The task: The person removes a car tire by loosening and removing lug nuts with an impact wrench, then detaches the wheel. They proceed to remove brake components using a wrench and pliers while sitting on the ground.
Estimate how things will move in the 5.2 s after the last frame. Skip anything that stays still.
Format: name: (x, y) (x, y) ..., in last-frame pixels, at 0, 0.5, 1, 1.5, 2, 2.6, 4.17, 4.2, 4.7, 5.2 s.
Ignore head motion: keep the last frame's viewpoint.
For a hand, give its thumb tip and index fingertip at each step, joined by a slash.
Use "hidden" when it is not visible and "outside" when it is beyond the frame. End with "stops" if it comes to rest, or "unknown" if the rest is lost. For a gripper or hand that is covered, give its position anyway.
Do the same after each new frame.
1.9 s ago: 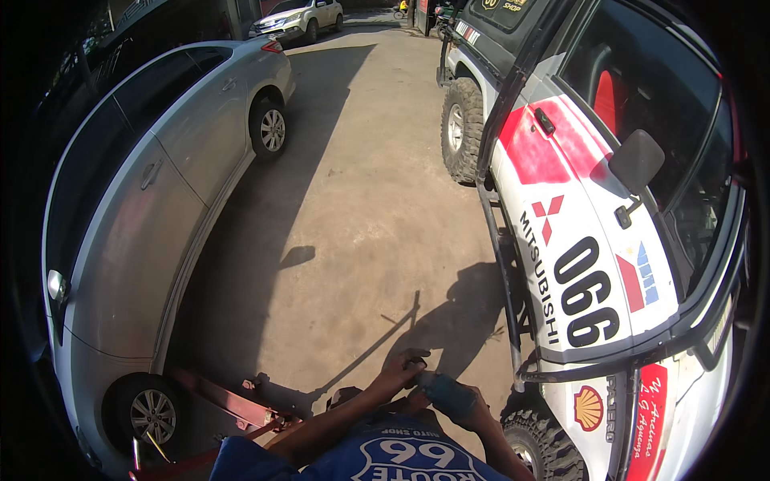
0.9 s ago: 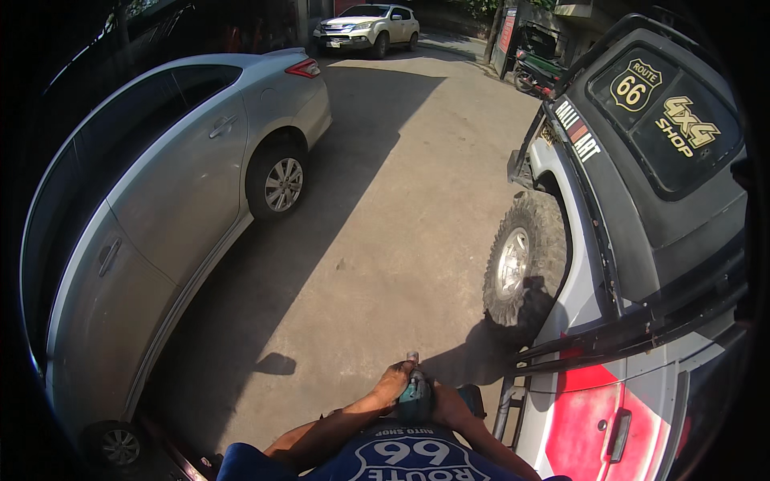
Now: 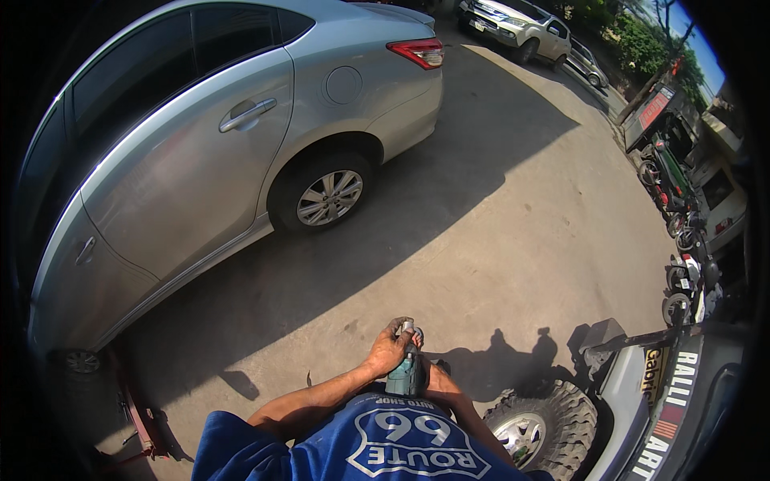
teal cordless impact wrench: (405, 368) (382, 251) (367, 209) (361, 205) (357, 205) (357, 206) (360, 214) (360, 214) (362, 214) (350, 212)
left hand: (411, 332)/(408, 324) (353, 231)/(358, 238) (347, 202)/(350, 210) (346, 200)/(345, 207) (345, 195)/(341, 201) (348, 195)/(344, 204) (330, 220)/(335, 216) (331, 220)/(336, 216) (335, 218)/(342, 220) (330, 204)/(334, 210)
right hand: (407, 384)/(409, 355) (397, 248)/(384, 236) (371, 210)/(364, 199) (365, 211)/(356, 203) (359, 210)/(352, 199) (362, 210)/(355, 203) (369, 215)/(352, 213) (370, 215)/(353, 213) (370, 215)/(355, 214) (357, 213)/(344, 206)

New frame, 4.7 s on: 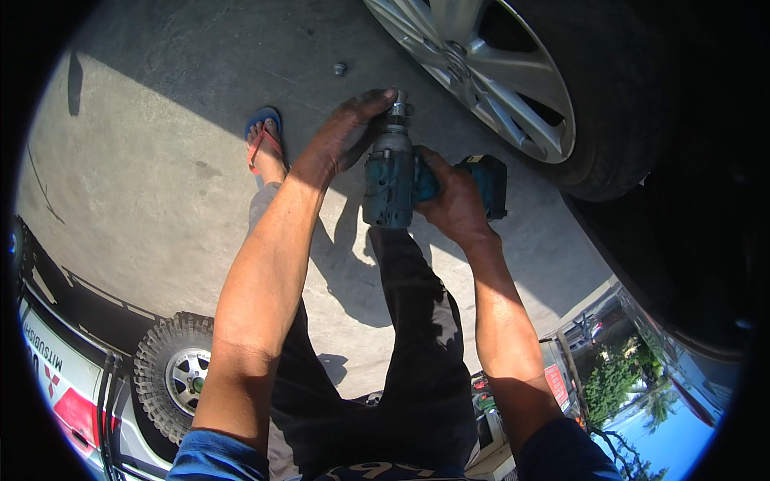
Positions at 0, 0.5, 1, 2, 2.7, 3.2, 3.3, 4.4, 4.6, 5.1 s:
teal cordless impact wrench: (415, 180) (424, 134) (424, 117) (412, 139) (396, 132) (416, 99) (414, 100) (408, 91) (403, 90) (401, 90)
left hand: (392, 91)/(398, 101) (440, 69)/(428, 73) (460, 74)/(434, 60) (441, 62)/(420, 65) (400, 86)/(393, 77) (443, 64)/(418, 52) (440, 70)/(413, 52) (375, 116)/(363, 104) (450, 162)/(439, 149) (430, 163)/(423, 154)
right hand: (415, 204)/(417, 152) (423, 154)/(443, 110) (416, 131)/(445, 101) (411, 154)/(428, 114) (399, 146)/(408, 110) (400, 112)/(426, 86) (396, 110)/(419, 86) (395, 110)/(422, 85) (388, 109)/(417, 84) (385, 109)/(411, 91)

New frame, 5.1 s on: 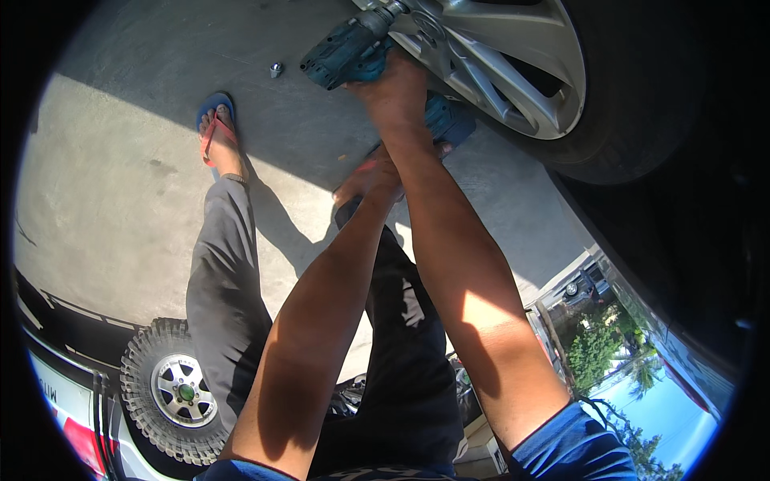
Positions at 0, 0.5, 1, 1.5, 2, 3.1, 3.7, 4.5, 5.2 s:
teal cordless impact wrench: (363, 60) (358, 74) (349, 93) (374, 115) (391, 91) (394, 89) (380, 127) (176, 67) outside
chrome lug nut: hidden hidden hidden (324, 29) (260, 70) hidden hidden (147, 128) (183, 70)
left hand: (399, 140)/(391, 130) (372, 150)/(368, 137) (333, 21)/(337, 22) (327, 36)/(321, 40) (262, 75)/(255, 83) (301, 106)/(309, 101) (415, 49)/(400, 49) (158, 116)/(166, 120) (287, 76)/(277, 79)
right hand: (346, 82)/(375, 61) (350, 97)/(380, 71) (352, 114)/(375, 82) (372, 134)/(393, 110) (379, 107)/(404, 82) (385, 106)/(407, 87) (392, 139)/(402, 105) (215, 61)/(187, 44) outside

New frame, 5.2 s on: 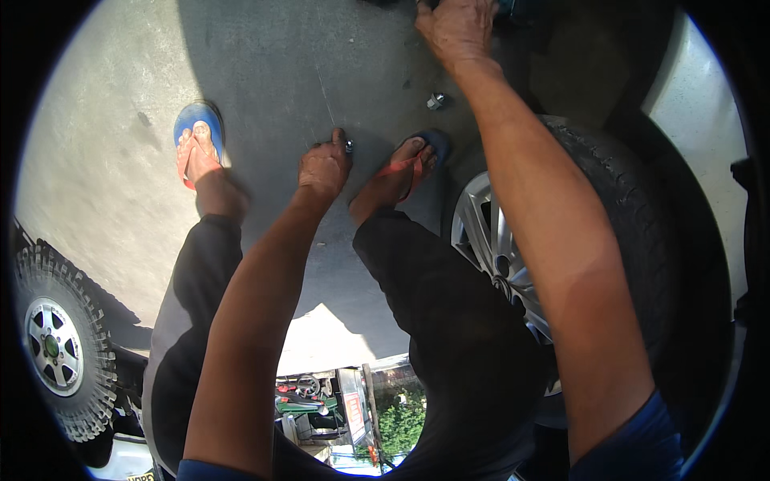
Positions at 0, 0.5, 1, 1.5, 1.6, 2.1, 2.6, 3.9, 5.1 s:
teal cordless impact wrench: (496, 7) outside stops
car wheel with silver alloy rim: (529, 265) (529, 265) (524, 281) (508, 267) (508, 268) (543, 355) (536, 327) (496, 236) (364, 326)
chrome lug nut: (436, 102) (407, 58) (435, 31) stops
chrome lug nut: (348, 146) (389, 28) stops
chrome lug nut: (280, 57) (342, 41) (367, 53) stops
chrome lug nut: hidden (354, 31) (398, 60) stops
left hand: (347, 151)/(333, 137) (352, 46)/(328, 30) (431, 342)/(428, 317) (522, 272)/(524, 257) (525, 273)/(528, 256) (601, 384)/(622, 362) (603, 369)/(633, 345) (106, 344)/(97, 323) (261, 382)/(303, 324)
right hand: (428, 10)/outside (404, 83)/(424, 78) (512, 358)/(537, 337) (515, 338)/(524, 330) (516, 345)/(524, 338) (515, 431)/(522, 424) (561, 401)/(568, 388) (513, 309)/(519, 300) (270, 341)/(295, 313)

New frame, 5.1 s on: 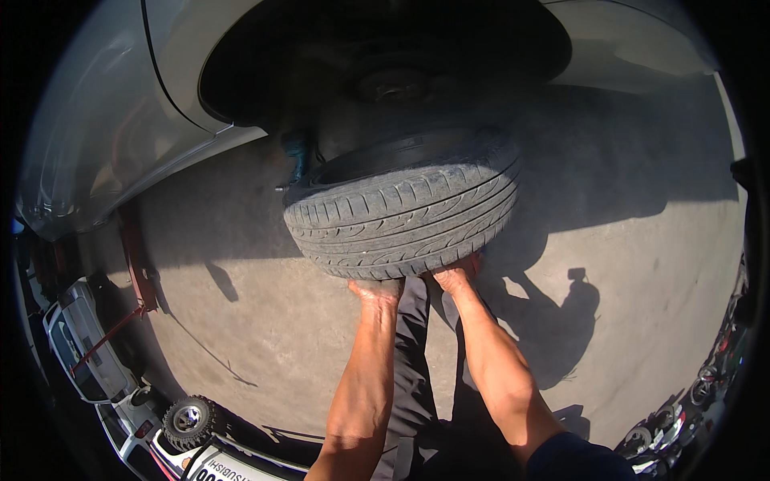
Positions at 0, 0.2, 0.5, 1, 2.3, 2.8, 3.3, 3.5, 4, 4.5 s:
car wheel with silver alloy rim: (403, 207) (413, 240) (427, 260) (482, 210) (548, 181) stops
left hand: (349, 260)/(370, 237) (363, 288)/(387, 265) (386, 296)/(407, 278) (498, 241)/(500, 242) (306, 362)/(308, 354) (260, 379)/(261, 381) (236, 346)/(241, 345) (246, 349)/(249, 347) (336, 399)/(337, 389) (354, 378)/(356, 371)
right hand: (417, 266)/(420, 245) (435, 283)/(443, 260) (462, 303)/(458, 286) (520, 276)/(512, 264) (474, 455)/(480, 446) (415, 461)/(415, 456) (396, 466)/(405, 452) (416, 458)/(419, 450) (492, 441)/(484, 436) (524, 435)/(522, 415)

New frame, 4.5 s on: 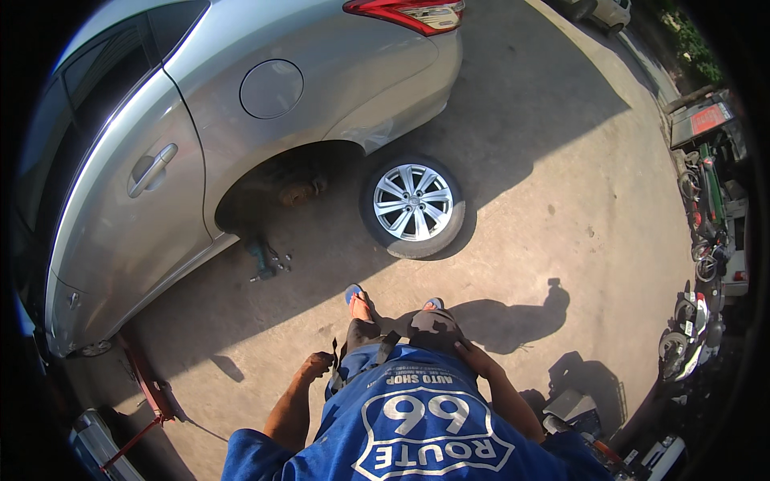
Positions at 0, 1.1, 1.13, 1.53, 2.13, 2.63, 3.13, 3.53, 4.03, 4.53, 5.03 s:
left hand: (332, 359)/(334, 359) (389, 325)/(382, 324) (383, 318)/(376, 318) (446, 276)/(442, 280) (484, 194)/(481, 200) (487, 104)/(482, 110) (491, 83)/(486, 91) (426, 10)/(424, 16) outside/(429, 5) outside outside
right hand: (456, 345)/(456, 340) (496, 318)/(494, 313) (502, 315)/(499, 311) (558, 299)/(551, 303) (582, 199)/(577, 206) (572, 134)/(569, 138) (530, 25)/(528, 28) (513, 33)/(514, 40) outside outside outside

